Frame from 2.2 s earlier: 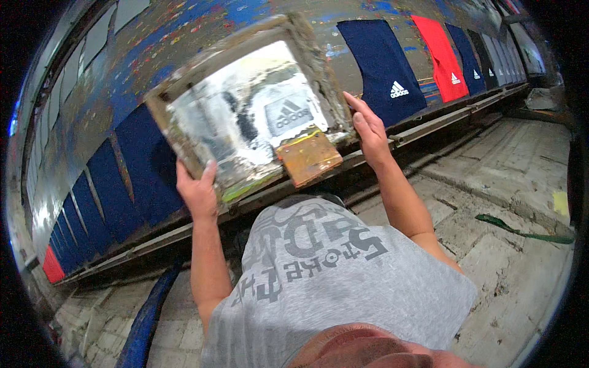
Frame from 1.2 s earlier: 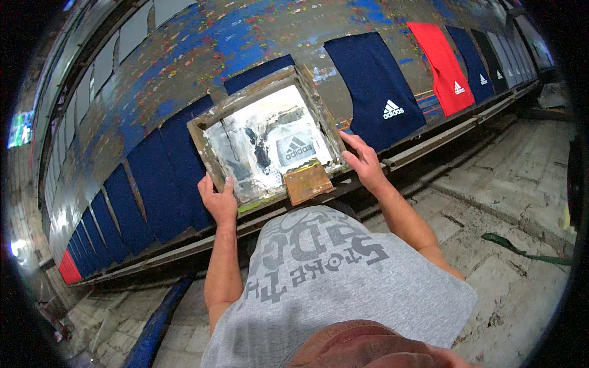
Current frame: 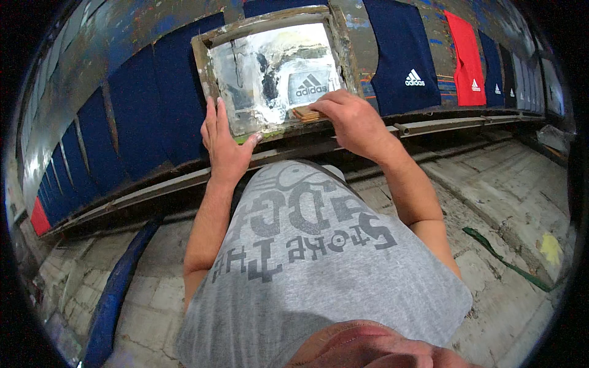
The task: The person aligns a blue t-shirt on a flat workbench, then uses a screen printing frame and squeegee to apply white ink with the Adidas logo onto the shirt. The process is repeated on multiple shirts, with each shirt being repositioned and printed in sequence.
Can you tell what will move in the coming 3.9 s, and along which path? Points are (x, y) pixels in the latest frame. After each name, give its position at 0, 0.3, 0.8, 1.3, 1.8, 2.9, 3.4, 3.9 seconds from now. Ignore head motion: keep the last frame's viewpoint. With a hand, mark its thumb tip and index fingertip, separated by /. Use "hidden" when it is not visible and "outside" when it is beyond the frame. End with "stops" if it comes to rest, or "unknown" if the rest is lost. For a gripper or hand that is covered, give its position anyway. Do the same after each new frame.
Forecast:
wooden squeegee: (311, 113) (316, 121) (315, 92) (317, 116) (317, 116) (316, 110) (316, 110) (310, 99)
right hand: (333, 120)/(315, 108) (328, 128)/(313, 115) (332, 96)/(314, 88) (329, 126)/(313, 114) (329, 126)/(316, 114) (333, 110)/(316, 106) (333, 114)/(316, 109) (326, 106)/(309, 99)

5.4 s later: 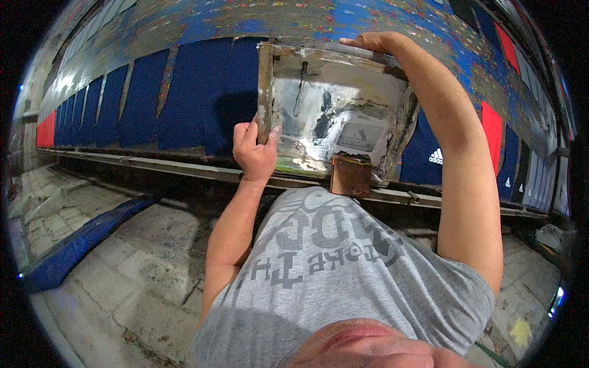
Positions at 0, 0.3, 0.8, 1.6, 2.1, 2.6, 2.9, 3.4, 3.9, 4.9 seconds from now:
wooden screen printing frame: (333, 112) (334, 116) (236, 87) (199, 110) (248, 104) (248, 106) (248, 106) (250, 107) (244, 108) (243, 107)
wooden squeegee: (351, 176) (351, 176) (351, 176) (351, 176) (351, 176) (351, 176) (351, 176) (254, 155) (258, 152) (269, 115)
left hand: (279, 130)/(264, 121) (275, 126)/(262, 120) (171, 134)/(173, 131) (152, 131)/(150, 130) (204, 117)/(200, 107) (204, 119)/(198, 110) (204, 119)/(198, 110) (211, 132)/(189, 104) (221, 153)/(202, 115) (222, 151)/(205, 115)
right hand: (335, 42)/(349, 55) (363, 2)/(366, 3) (458, 111)/(452, 91) (250, 161)/(257, 136) (307, 155)/(310, 144) (299, 155)/(306, 144) (299, 157)/(305, 145) (268, 174)/(258, 159) (271, 163)/(258, 149) (279, 125)/(264, 110)

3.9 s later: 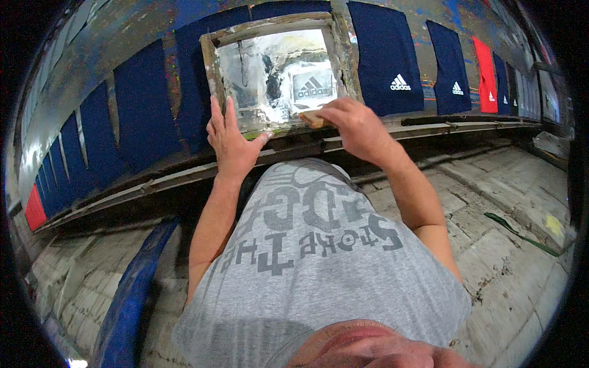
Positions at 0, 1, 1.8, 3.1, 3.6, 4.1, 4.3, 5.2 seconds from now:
wooden squeegee: (316, 118) (311, 76) (312, 97) (310, 93) (316, 122) outside stops
left hand: (263, 135)/(229, 98) (264, 132)/(232, 96) (261, 132)/(231, 97) (258, 136)/(229, 99) (256, 127)/(212, 96) (227, 106)/(215, 109) (228, 106)/(217, 105) (223, 110)/(210, 110)
right hand: (338, 124)/(320, 113) (330, 83)/(309, 71) (324, 104)/(307, 95) (329, 95)/(312, 88) (328, 134)/(315, 122) (295, 20)/(296, 11) (279, 3)/(292, 11) outside

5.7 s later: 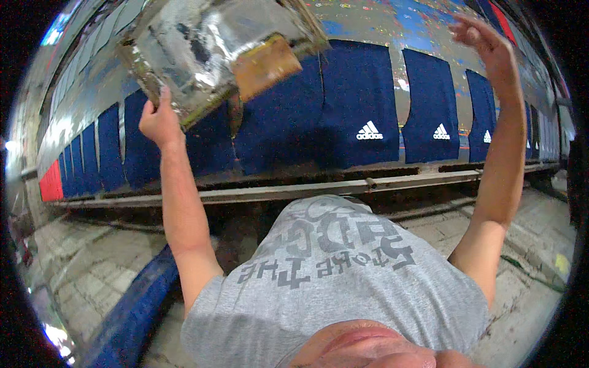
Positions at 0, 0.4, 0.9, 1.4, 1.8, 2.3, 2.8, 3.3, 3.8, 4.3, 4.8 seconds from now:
wooden screen printing frame: (216, 41) (182, 14) (198, 18) (179, 25) stops
navy shirt panel: (359, 103) (359, 103) (359, 103) (359, 103) (359, 103) (356, 95) (419, 25) (402, 92) (395, 102) stops
navy shirt panel: (281, 124) (281, 124) (281, 124) (281, 124) (281, 124) (281, 124) (281, 124) (281, 124) (281, 124) (280, 103) (285, 104)
left hand: (169, 86)/(164, 89) (154, 45)/(146, 60) (163, 43)/(154, 55) (203, 120)/(202, 119) (290, 175)/(302, 170) (325, 162)/(324, 156) (358, 47)/(379, 31) (359, 138)/(369, 130) (274, 161)/(279, 154) (249, 171)/(250, 167) (246, 162)/(248, 157)
right hand: (466, 31)/(455, 18) (369, 167)/(366, 150) (326, 213)/(325, 196) (356, 189)/(358, 187) (403, 156)/(408, 156) (398, 130)/(398, 136) (478, 50)/(472, 49) (432, 131)/(432, 137) (430, 141)/(432, 140) (347, 150)/(352, 149) (328, 141)/(336, 145)

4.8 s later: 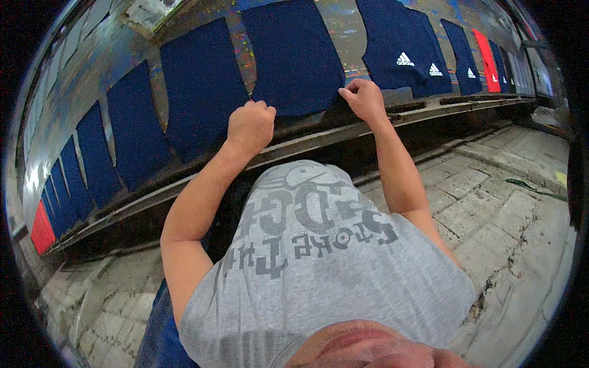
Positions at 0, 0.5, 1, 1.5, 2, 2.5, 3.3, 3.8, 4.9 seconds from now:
navy shirt panel: (294, 60) outside (294, 57) (295, 66) (299, 63) (359, 59) stops
navy shirt panel: (202, 87) (202, 87) (202, 87) (202, 87) (202, 87) (202, 87) (270, 84) (286, 77) (263, 87)
left hand: (267, 119)/(268, 114) (234, 31)/(240, 15) (258, 93)/(257, 88) (261, 119)/(254, 101) (264, 124)/(257, 105) (261, 123)/(252, 108) (246, 140)/(239, 144) (261, 121)/(250, 102) (242, 142)/(233, 125)
right hand: (340, 88)/(346, 92) outside (341, 67)/(342, 66) (343, 92)/(341, 89) (345, 98)/(344, 95) (348, 95)/(349, 91) (324, 114)/(329, 113) (330, 93)/(335, 97) (313, 112)/(312, 109)

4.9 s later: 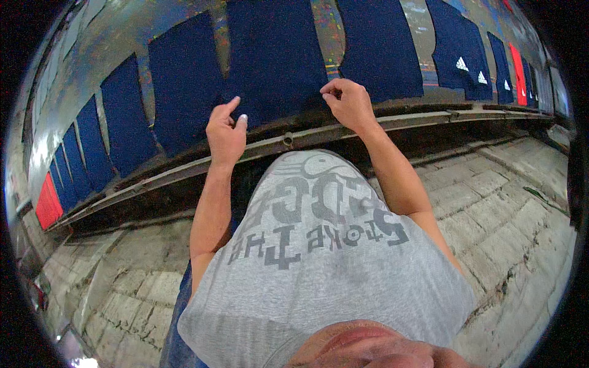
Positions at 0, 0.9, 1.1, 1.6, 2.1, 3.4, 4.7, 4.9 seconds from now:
wooden screen printing frame: hidden hidden hidden hidden hidden outside (360, 48) (352, 46)
navy shirt panel: (273, 60) (270, 51) (268, 59) (266, 65) (266, 63) (252, 59) stops
left hand: (244, 116)/(237, 97) (231, 100)/(223, 83) (236, 114)/(227, 95) (233, 124)/(224, 105) (235, 126)/(225, 105) outside (301, 90)/(278, 65) (292, 88)/(271, 72)
right hand: (323, 93)/(323, 90) (322, 67)/(321, 62) (324, 85)/(324, 81) (325, 93)/(324, 89) (325, 97)/(325, 93) (350, 109)/(350, 103) (445, 85)/(430, 68) (431, 82)/(424, 65)

